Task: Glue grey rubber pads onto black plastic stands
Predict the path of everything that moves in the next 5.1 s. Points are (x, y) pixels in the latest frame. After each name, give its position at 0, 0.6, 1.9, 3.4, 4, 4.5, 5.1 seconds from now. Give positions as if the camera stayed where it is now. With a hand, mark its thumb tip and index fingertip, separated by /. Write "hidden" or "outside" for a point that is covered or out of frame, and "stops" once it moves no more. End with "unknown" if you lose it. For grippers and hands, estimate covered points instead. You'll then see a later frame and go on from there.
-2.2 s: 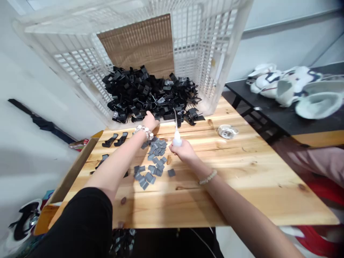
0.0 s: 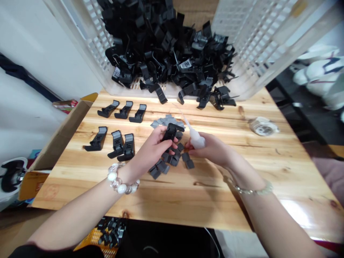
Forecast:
white glue bottle with long nozzle: (196, 139) (188, 139) (200, 135) (202, 134) (205, 133) (202, 135) (193, 139)
black plastic stand: (171, 136) (169, 134) (172, 136) (173, 137) (172, 142) (174, 143) (175, 143)
grey rubber pad: hidden hidden (180, 141) (181, 143) (182, 147) (180, 148) (178, 149)
left hand: (174, 139)/(174, 133) (173, 140)/(173, 135) (180, 142)/(176, 133) (180, 144)/(178, 134) (176, 154)/(180, 145) (177, 139)/(175, 137) (177, 139)/(175, 138)
right hand: (189, 152)/(190, 144) (182, 149)/(183, 143) (184, 142)/(188, 139) (186, 144)/(190, 139) (186, 144)/(192, 138) (183, 145)/(189, 139) (180, 146)/(183, 141)

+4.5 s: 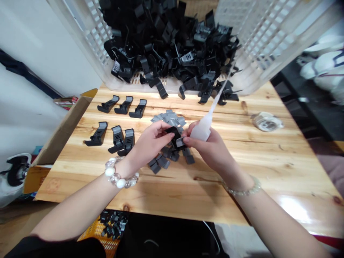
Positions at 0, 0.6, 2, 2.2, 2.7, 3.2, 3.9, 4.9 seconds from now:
white glue bottle with long nozzle: (203, 129) (193, 133) (223, 111) (229, 110) (240, 120) (239, 122) (238, 122) (243, 121)
black plastic stand: (174, 138) (175, 138) (172, 136) (175, 138) (180, 152) stops
grey rubber pad: (180, 143) (178, 144) (173, 128) (176, 131) (183, 148) stops
left hand: (177, 133)/(176, 131) (178, 134)/(175, 132) (177, 134)/(177, 140) (179, 137)/(178, 143) (185, 153)/(184, 158) stops
right hand: (183, 140)/(190, 133) (180, 141)/(183, 135) (227, 103)/(229, 111) (232, 105)/(242, 108) (243, 110)/(250, 107) (241, 111)/(250, 107) (238, 112)/(248, 108) (246, 109)/(256, 108)

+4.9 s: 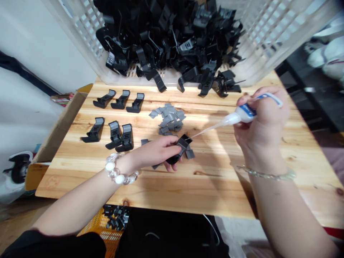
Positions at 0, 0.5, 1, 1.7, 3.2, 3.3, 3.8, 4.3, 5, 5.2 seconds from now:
white glue bottle with long nozzle: (246, 113) (243, 114) (242, 115) (238, 116) (205, 118) (208, 123) (195, 132) (206, 123) (201, 127) (199, 129)
black plastic stand: (180, 148) (177, 149) (177, 149) (179, 149) (174, 130) (175, 130) (176, 134) (177, 136) stops
grey rubber pad: (183, 143) (180, 144) (180, 145) (182, 144) (175, 124) (175, 125) (178, 128) (181, 128) (181, 131) (181, 131)
left hand: (183, 149)/(182, 154) (181, 150)/(179, 158) (181, 150)/(180, 158) (182, 151)/(181, 157) (179, 129)/(179, 134) (179, 129)/(178, 134) (181, 134)/(181, 136) (182, 138)/(181, 140) (182, 140)/(184, 141) (181, 141)/(183, 142)
right hand: (249, 99)/(260, 97) (244, 102)/(256, 98) (240, 102)/(253, 99) (235, 105)/(246, 101) (194, 122)/(201, 117) (190, 129)/(198, 120) (183, 134)/(183, 133) (189, 127)/(192, 129) (187, 130)/(189, 132) (188, 131)/(189, 132)

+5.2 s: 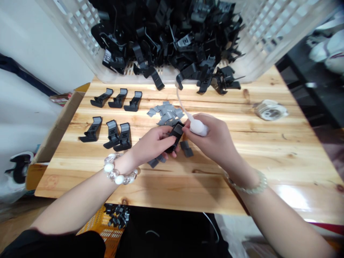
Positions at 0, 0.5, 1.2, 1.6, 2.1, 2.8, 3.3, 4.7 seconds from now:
white glue bottle with long nozzle: (197, 127) (192, 131) (196, 126) (196, 123) (195, 124) (194, 125) (194, 124) (206, 115)
left hand: (179, 139)/(181, 140) (179, 139)/(182, 140) (180, 139)/(181, 138) (180, 142)/(178, 144) (178, 146)/(179, 146) (177, 146)/(178, 147) (178, 146)/(179, 146) (175, 132)/(177, 135)
right hand: (186, 129)/(186, 130) (184, 131)/(185, 131) (182, 130)/(187, 126) (182, 133)/(188, 128) (181, 136)/(187, 131) (182, 136)/(184, 129) (181, 135)/(186, 131) (188, 122)/(193, 121)

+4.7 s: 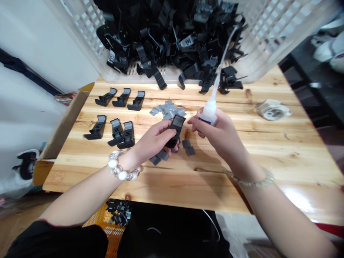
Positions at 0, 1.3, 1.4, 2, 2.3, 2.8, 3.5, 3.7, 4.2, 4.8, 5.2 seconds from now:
white glue bottle with long nozzle: (209, 114) (203, 117) (204, 116) (202, 115) (203, 115) (205, 118) (203, 120) (202, 121) (203, 117) (200, 121) (197, 123)
black plastic stand: (175, 130) hidden hidden hidden hidden (94, 106) stops
bunch of three black stands with pads: (122, 98) (125, 99) (129, 99) (132, 94) (89, 119) (100, 197) hidden hidden hidden hidden hidden
black plastic stand with grey pad: (97, 128) (97, 128) (97, 128) (97, 128) (97, 128) (97, 128) (97, 128) (97, 128) (103, 118) (104, 109) (104, 109)
black plastic stand with grey pad: (116, 132) (116, 132) (116, 132) (116, 132) (116, 132) (116, 132) (116, 132) (116, 132) (119, 129) (114, 113) (118, 114)
black plastic stand with grey pad: (127, 135) (127, 135) (127, 135) (127, 135) (127, 135) (127, 135) (127, 135) (127, 135) (132, 126) (134, 120) (135, 116)
left hand: (177, 130)/(180, 133) (124, 96)/(109, 87) (136, 96)/(121, 90) (138, 100)/(134, 94) (85, 145)/(105, 120) (106, 201)/(107, 194) (114, 211)/(123, 198) (94, 192)/(104, 168) (121, 137)/(120, 119) (150, 129)/(148, 111) (164, 126)/(167, 121)
right hand: (191, 121)/(195, 120) (190, 123)/(193, 123) (191, 122)/(193, 122) (191, 125)/(190, 122) (191, 125)/(192, 124) (189, 125)/(193, 126) (188, 127)/(192, 123) (187, 126)/(192, 123) (189, 125)/(193, 124) (186, 126)/(192, 126) (181, 131)/(187, 130)

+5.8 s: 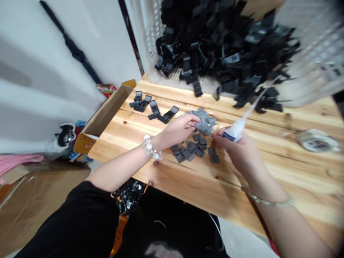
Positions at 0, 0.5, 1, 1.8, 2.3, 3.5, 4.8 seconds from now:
white glue bottle with long nozzle: (234, 132) (237, 134) (237, 134) (234, 135) (240, 131) (238, 138) (239, 134)
grey rubber pad: (196, 125) (214, 137) (214, 138) (213, 139) (222, 130) (221, 135) (217, 138)
black plastic stand: hidden hidden hidden hidden hidden (209, 119) (219, 133)
left hand: (194, 127)/(202, 125) (205, 136)/(215, 135) (209, 140)/(211, 140) (206, 140)/(214, 142) (206, 117)/(206, 115) (203, 114)/(201, 110) (226, 142)/(224, 139)
right hand: (212, 136)/(218, 136) (219, 136)/(221, 138) (216, 139)/(220, 138) (215, 139)/(219, 137) (224, 131)/(226, 131) (225, 136)/(219, 135) (220, 139)/(223, 139)

